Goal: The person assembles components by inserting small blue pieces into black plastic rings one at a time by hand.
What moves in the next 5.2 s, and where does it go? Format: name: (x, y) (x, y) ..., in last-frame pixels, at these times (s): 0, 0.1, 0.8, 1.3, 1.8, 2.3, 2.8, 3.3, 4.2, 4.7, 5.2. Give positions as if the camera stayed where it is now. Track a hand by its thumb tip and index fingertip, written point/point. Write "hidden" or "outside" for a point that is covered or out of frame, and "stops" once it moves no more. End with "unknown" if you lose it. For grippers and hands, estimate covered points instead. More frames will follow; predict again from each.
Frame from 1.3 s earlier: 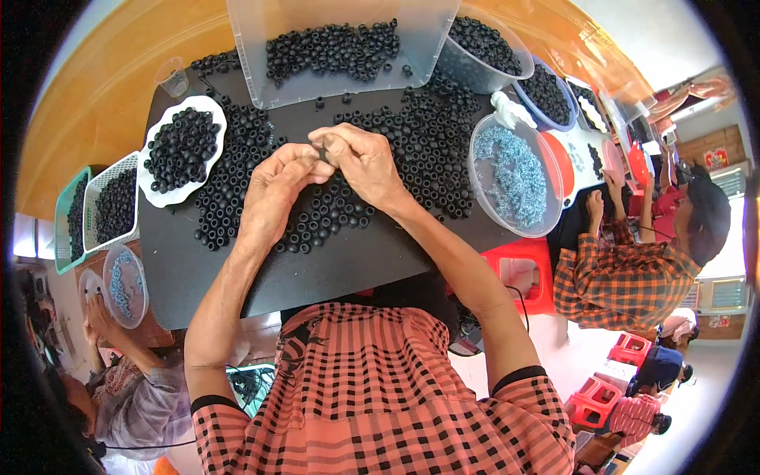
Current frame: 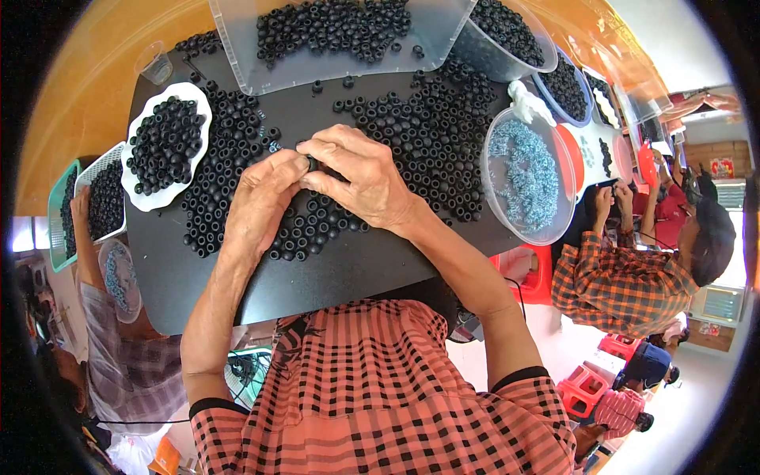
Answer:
black plastic ring: hidden hidden hidden hidden hidden hidden hidden (291, 139) (299, 158) (308, 158) (309, 163)
small blue piece: hidden hidden hidden hidden hidden (284, 150) (304, 152) (326, 141) (308, 153) (310, 157) hidden
left hand: (294, 161)/(309, 164) (292, 158)/(308, 162) (289, 161)/(308, 170) (310, 181)/(325, 190) (310, 186)/(325, 192) (247, 126)/(250, 113) (256, 114)/(255, 106) (276, 141)/(293, 133) (306, 170)/(311, 151) (304, 163)/(314, 155) (306, 171)/(313, 156)
right hand: (308, 180)/(305, 147) (308, 178)/(305, 149) (453, 54)/(459, 42) (293, 102)/(287, 90) (296, 119)/(288, 112) (308, 154)/(296, 145) (321, 162)/(311, 150) (329, 146)/(324, 134) (316, 159)/(313, 150) stops

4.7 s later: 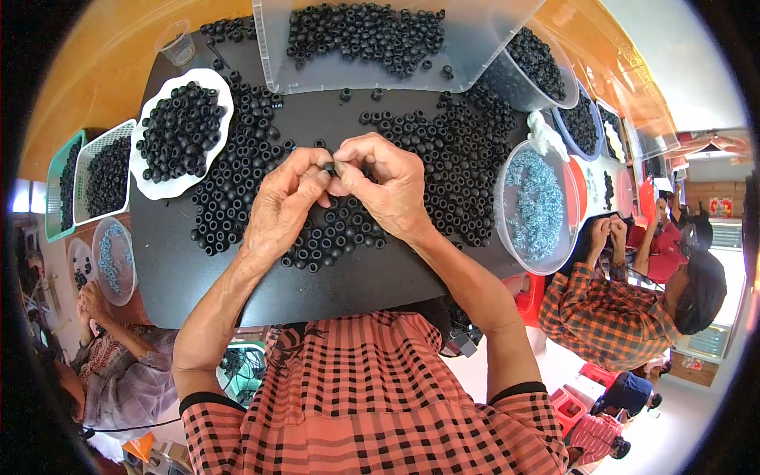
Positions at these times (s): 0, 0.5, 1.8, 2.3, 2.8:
black plastic ring: (329, 169) (330, 174) (331, 172) (284, 130) (259, 120)
left hand: (325, 173)/(335, 165) (325, 181)/(334, 167) (320, 173)/(337, 165) (272, 135)/(286, 127) (251, 125)/(263, 115)
right hand: (339, 171)/(340, 161) (338, 172)/(337, 161) (337, 183)/(328, 158) (346, 152)/(339, 135) (298, 144)/(294, 133)

